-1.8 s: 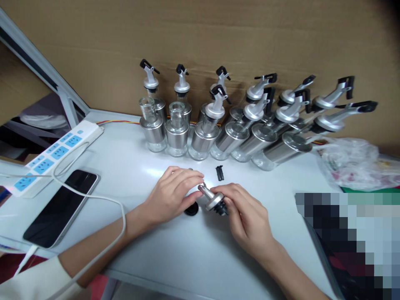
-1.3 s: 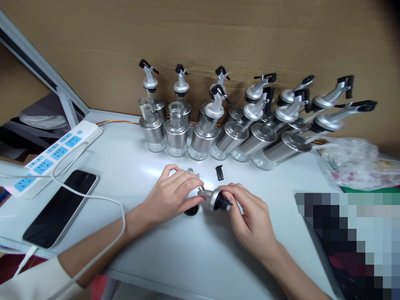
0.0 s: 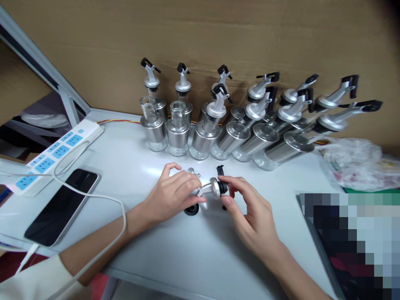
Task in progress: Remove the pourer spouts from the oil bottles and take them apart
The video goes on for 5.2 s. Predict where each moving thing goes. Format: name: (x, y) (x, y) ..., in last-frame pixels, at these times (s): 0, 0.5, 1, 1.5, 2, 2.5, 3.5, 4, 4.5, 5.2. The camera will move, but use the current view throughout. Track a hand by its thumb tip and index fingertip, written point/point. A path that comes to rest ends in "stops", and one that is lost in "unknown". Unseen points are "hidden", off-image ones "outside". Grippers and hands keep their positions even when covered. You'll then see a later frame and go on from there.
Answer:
silver pourer spout body: (210, 188) (208, 192) (212, 203) (221, 194) (217, 200) (211, 206) (211, 199) (211, 196) (211, 205) (208, 202)
black ribbed rubber stopper: (224, 187) (221, 192) (226, 195) (232, 198) (231, 203) (223, 209) (226, 198) (226, 198) (227, 208) (222, 206)
left hand: (206, 199)/(200, 188) (204, 200)/(200, 187) (209, 205)/(202, 194) (217, 189)/(202, 194) (213, 184)/(192, 205) (210, 187)/(182, 200) (212, 200)/(194, 204) (208, 200)/(204, 191) (205, 207)/(193, 200) (201, 186)/(184, 213)
right hand: (223, 194)/(219, 182) (221, 197)/(216, 187) (220, 202)/(223, 203) (231, 191)/(229, 196) (229, 209)/(233, 208) (229, 213)/(223, 216) (238, 210)/(235, 215) (226, 205)/(222, 196) (230, 212)/(226, 208) (230, 214)/(227, 220)

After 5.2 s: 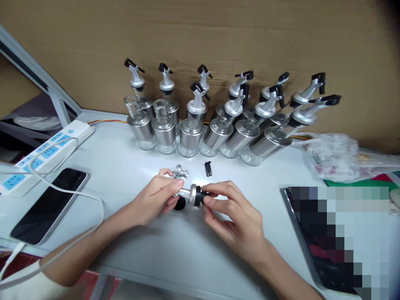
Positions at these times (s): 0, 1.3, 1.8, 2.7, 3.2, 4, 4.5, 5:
silver pourer spout body: (188, 194) (188, 196) (186, 195) (186, 196) (173, 160) (189, 174) (193, 174) (193, 180)
black ribbed rubber stopper: (201, 197) (203, 198) (200, 198) (200, 199) (193, 216) (186, 219) stops
left hand: (182, 179)/(167, 205) (180, 198)/(179, 191) (178, 193)/(172, 197) (174, 190)/(170, 198) (169, 167)/(168, 165) (185, 184)/(184, 178) (187, 185)/(188, 181) (185, 186)/(193, 179)
right hand: (209, 205)/(203, 208) (207, 208)/(206, 196) (208, 205)/(204, 201) (212, 205)/(206, 204) (195, 218)/(190, 215) (196, 208)/(186, 184) (195, 207)/(186, 179) (208, 196)/(201, 192)

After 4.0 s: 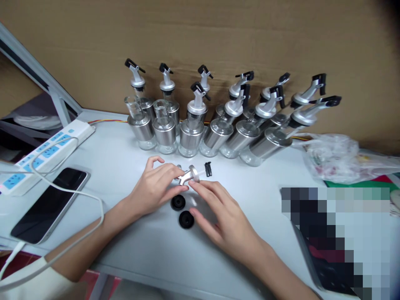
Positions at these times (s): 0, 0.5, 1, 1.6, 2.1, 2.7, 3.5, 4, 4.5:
silver pourer spout body: (189, 175) (194, 174) (193, 181) (182, 180) (183, 166) stops
glass oil bottle with steel sleeve: (191, 135) (191, 135) (191, 135) (191, 135) (191, 135) (191, 135) (191, 135) (191, 135) (197, 127)
silver pourer spout with black stopper: (198, 104) (198, 104) (198, 104) (198, 104) (198, 104) (198, 104) (198, 104) (198, 104) (219, 93)
black plastic spout lever: (199, 88) (199, 88) (199, 88) (199, 88) (199, 88) (199, 88) (199, 88) (199, 88) (229, 71)
left hand: (185, 184)/(184, 179) (187, 185)/(188, 181) (185, 186)/(193, 180) (181, 185)/(190, 172) (178, 178)/(185, 166) (178, 178)/(185, 166) (180, 180)/(176, 187) (178, 186)/(166, 203) (175, 183)/(167, 200)
right hand: (196, 208)/(186, 184) (194, 208)/(186, 180) (208, 196)/(201, 192) (208, 195)/(207, 180) (210, 194)/(207, 182) (211, 195)/(206, 182) (209, 191)/(210, 201) (209, 110)/(208, 92) (211, 98)/(212, 87)

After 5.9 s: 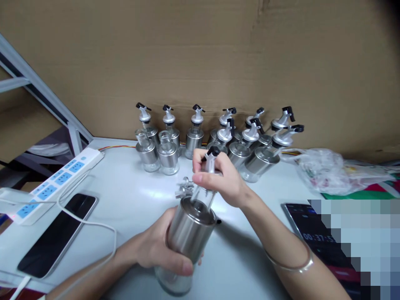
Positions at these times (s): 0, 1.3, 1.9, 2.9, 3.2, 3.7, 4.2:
glass oil bottle with steel sleeve: (189, 236) (185, 243) (185, 236) (184, 234) (181, 233) (189, 215) (200, 157)
silver pourer spout with black stopper: (209, 166) (215, 174) (210, 169) (238, 164) (229, 174) (231, 181) (247, 155)
black plastic spout lever: (212, 152) (224, 155) hidden (231, 166) hidden hidden hidden
left hand: (194, 276)/(202, 233) (174, 274)/(205, 246) (173, 255)/(206, 237) (173, 256)/(202, 238) (169, 259)/(202, 237) (170, 212)/(201, 212) (160, 175)/(164, 170)
right hand: (191, 177)/(202, 176) (204, 164)/(207, 177) (202, 161)/(201, 167) (214, 157)/(202, 162) (198, 179)/(203, 190) (195, 173)/(217, 186) (210, 147)/(216, 156)

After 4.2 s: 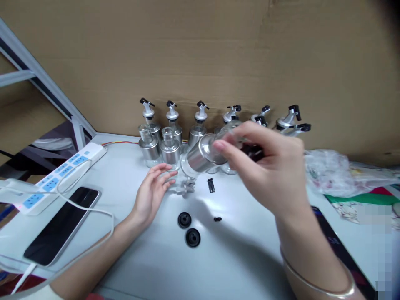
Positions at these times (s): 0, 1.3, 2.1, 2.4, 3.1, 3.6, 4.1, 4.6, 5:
glass oil bottle with steel sleeve: (204, 153) (195, 153) stops
silver pourer spout with black stopper: (252, 152) (208, 154) (204, 153) (211, 152) (210, 161) (193, 176) (177, 179) (188, 190) (195, 211)
black plastic spout lever: hidden hidden hidden hidden hidden (192, 161) (187, 175) (198, 191) (208, 205)
left hand: (162, 171)/(166, 167) (166, 172)/(170, 161) (167, 171)/(171, 160) (167, 171)/(170, 160) (168, 173)/(171, 161) (186, 195)/(184, 184) (183, 187)/(172, 183) (187, 195)/(180, 199) (207, 229)/(187, 213)
right hand: (214, 143)/(220, 152) (200, 150)/(198, 139) (198, 152)/(194, 130) (202, 147)/(196, 133) (201, 161)/(197, 167) (191, 162)/(189, 164) (179, 163)/(178, 169) (192, 201)/(192, 182) (203, 211)/(200, 195)

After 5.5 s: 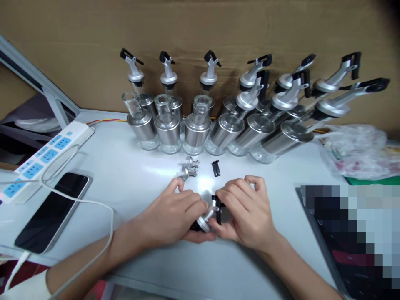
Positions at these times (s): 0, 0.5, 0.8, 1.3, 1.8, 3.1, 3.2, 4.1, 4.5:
black plastic spout lever: (218, 210) (218, 211) (231, 201) (239, 169) (231, 171) (229, 168) (227, 168) (218, 169) (218, 168)
left hand: (218, 233)/(199, 216) (219, 239)/(198, 223) (217, 230)/(203, 214) (212, 220)/(201, 206) stops
right hand: (207, 212)/(214, 204) (213, 203)/(220, 210) (243, 192)/(234, 209) (242, 171)/(233, 168) (233, 176)/(224, 172) (236, 175)/(227, 158) (235, 176)/(225, 161) (221, 181)/(213, 170) (215, 185)/(212, 171)

